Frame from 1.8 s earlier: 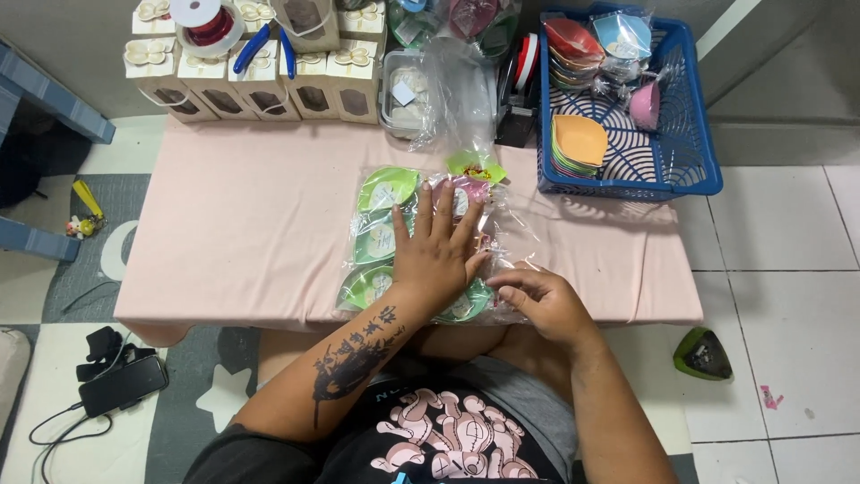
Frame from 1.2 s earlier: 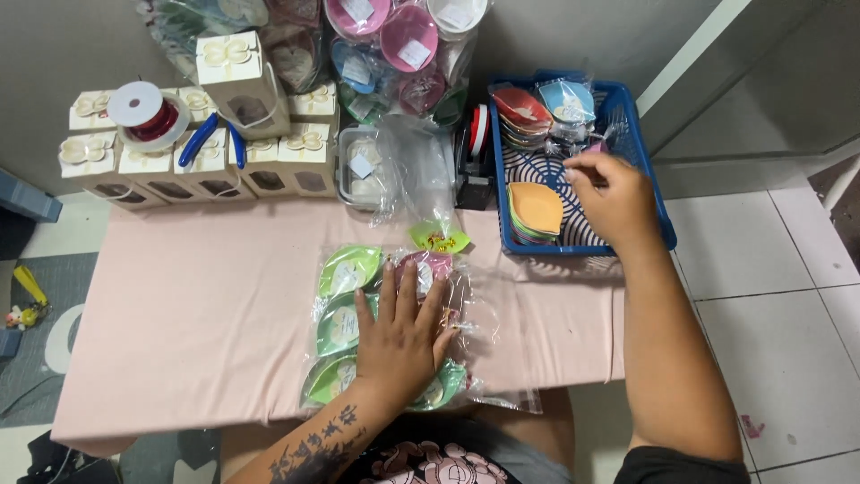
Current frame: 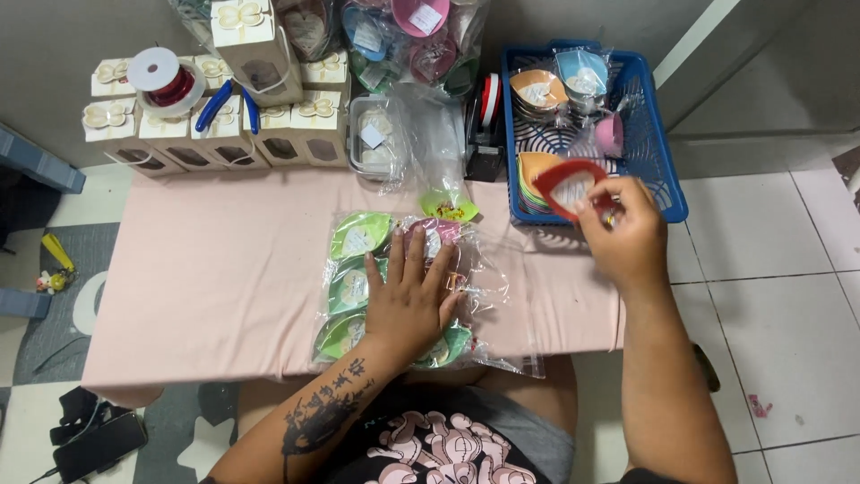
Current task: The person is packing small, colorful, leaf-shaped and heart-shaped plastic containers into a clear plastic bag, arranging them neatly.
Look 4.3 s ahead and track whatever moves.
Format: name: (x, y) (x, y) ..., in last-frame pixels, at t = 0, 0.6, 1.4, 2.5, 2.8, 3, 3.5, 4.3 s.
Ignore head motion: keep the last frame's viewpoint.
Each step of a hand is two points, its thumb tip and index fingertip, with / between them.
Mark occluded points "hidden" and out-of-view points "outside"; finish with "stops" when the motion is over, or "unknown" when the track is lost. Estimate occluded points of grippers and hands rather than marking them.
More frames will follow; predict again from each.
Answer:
wrapped red leaf dish: (570, 187) (517, 319) (495, 320) (502, 310) (490, 319) (480, 325) (489, 327) (482, 326)
left hand: (462, 293)/(447, 241) (463, 332)/(462, 288) (457, 366)/(448, 357) (441, 358)/(445, 336) (456, 358)/(450, 339) (468, 358)/(462, 336) (484, 327)/(481, 322) (467, 296)/(460, 296)
right hand: (580, 206)/(591, 200) (537, 332)/(530, 313) (519, 333)/(511, 316) (525, 321)/(513, 303) (514, 329)/(505, 313) (512, 326)/(490, 317) (504, 332)/(498, 322) (514, 306)/(506, 303)

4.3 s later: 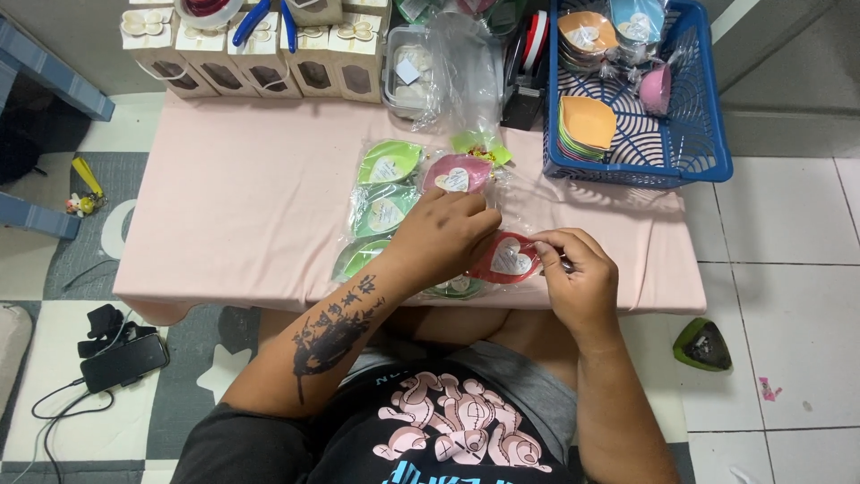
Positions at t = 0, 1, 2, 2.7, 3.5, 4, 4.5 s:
wrapped red leaf dish: (507, 258) (477, 261) (462, 267) (464, 268) stops
left hand: (494, 225)/(488, 224) (445, 297)/(442, 237) (443, 295)/(441, 238) (457, 280)/(457, 229) (452, 251)/(460, 201) (459, 268)/(459, 251) (460, 273)/(458, 261)
right hand: (542, 240)/(534, 236) (526, 253)/(514, 245) (501, 252)/(493, 248) (518, 247)/(495, 253) (538, 251)/(500, 254) (490, 236)/(489, 227) (480, 247)/(477, 228)

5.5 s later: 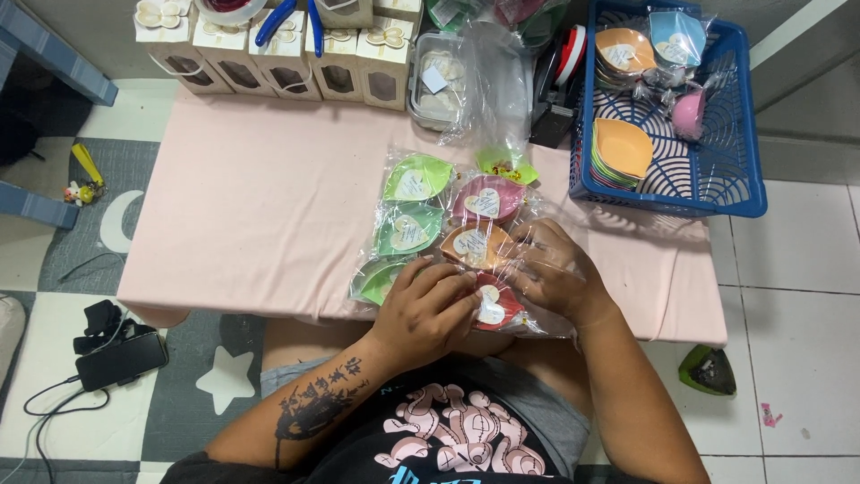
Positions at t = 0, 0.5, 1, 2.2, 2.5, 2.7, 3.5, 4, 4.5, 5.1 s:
left hand: (481, 304)/(479, 296) (507, 256)/(503, 198) (507, 259)/(494, 201) (512, 258)/(506, 201) (513, 259)/(501, 203) (512, 258)/(504, 200) (513, 257)/(499, 197) (509, 257)/(496, 197) (508, 254)/(477, 187) (506, 255)/(474, 189)
right hand: (502, 269)/(513, 260) (509, 276)/(509, 250) (535, 215)/(549, 199) (549, 216)/(530, 206) (551, 217)/(530, 210) (566, 212)/(544, 210) (541, 212)/(522, 199) (542, 214)/(522, 198) (544, 215)/(525, 198) (534, 327)/(524, 285)

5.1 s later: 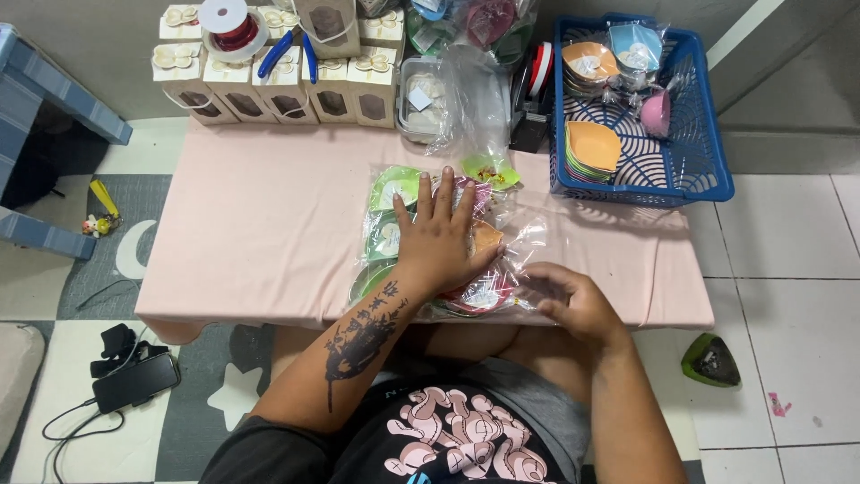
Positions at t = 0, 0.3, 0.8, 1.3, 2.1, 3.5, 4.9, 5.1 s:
left hand: (500, 245)/(467, 186) (500, 245)/(469, 185) (499, 243)/(471, 183) (508, 243)/(475, 192) (502, 240)/(477, 191) (453, 228)/(444, 191) stops
right hand: (532, 311)/(521, 275) (502, 306)/(498, 270) (510, 280)/(496, 277) (533, 269)/(515, 282) (629, 237)/(614, 225) (464, 227)/(465, 188) stops

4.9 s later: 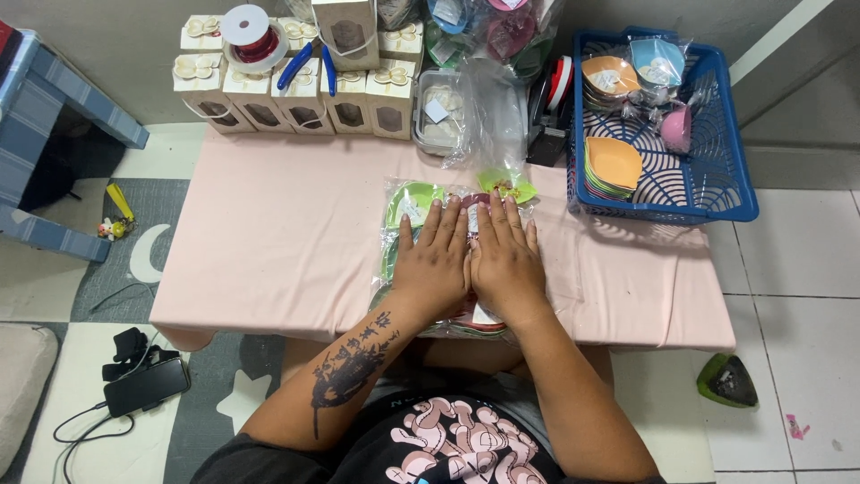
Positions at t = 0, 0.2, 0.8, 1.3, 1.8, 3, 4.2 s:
left hand: (468, 252)/(463, 212) (468, 253)/(463, 213) (468, 252)/(463, 212) (492, 284)/(487, 232) (300, 222)/(317, 201) (335, 213)/(351, 211) (348, 223)/(358, 219)
right hand: (477, 246)/(482, 206) (477, 245)/(481, 207) (476, 247)/(480, 208) (601, 254)/(620, 231) (564, 251)/(543, 239) (604, 99)/(612, 43) (609, 102)/(601, 68)

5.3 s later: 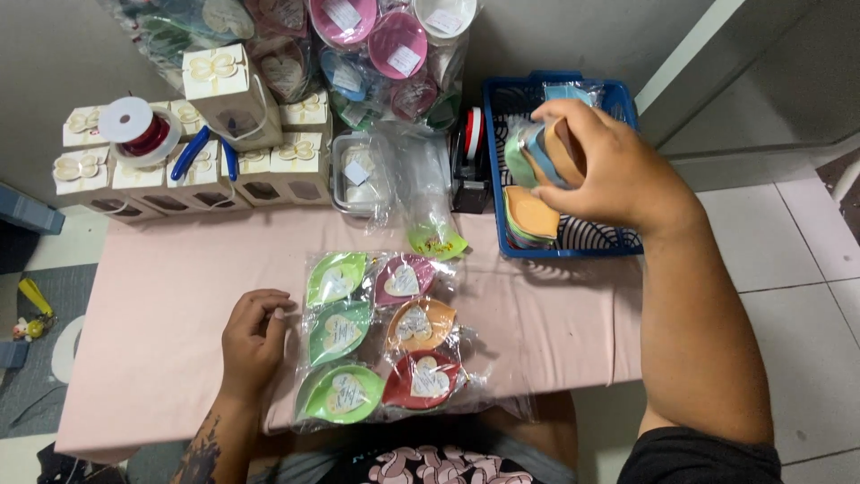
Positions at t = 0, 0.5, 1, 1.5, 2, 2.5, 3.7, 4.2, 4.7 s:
wrapped orange leaf dish: (566, 151) (573, 311) (559, 307) (515, 314) (474, 298) (475, 297) (475, 297) (475, 297) hidden
wrapped blue leaf dish: (548, 155) (559, 317) (564, 320) (571, 324) (571, 324) (568, 324) (528, 312) (486, 310) (481, 305)
small stack of wrapped leaf dishes: (535, 159) (547, 322) (561, 342) (572, 342) (583, 342) stops
left hand: (279, 316)/(291, 308) (284, 320)/(297, 319) (285, 321)/(298, 319) (287, 321)/(299, 319) (291, 323)/(304, 319) (293, 322)/(304, 320) (294, 321)/(304, 320) (296, 323)/(306, 321) (326, 337)/(341, 332)
right hand: (538, 194)/(541, 112) (556, 336)/(573, 276) (571, 329)/(579, 291) (535, 329)/(533, 314) (514, 306)/(518, 273) (555, 323)/(562, 297) (565, 304)/(564, 296) (522, 294)/(517, 279) (505, 288)/(507, 275)

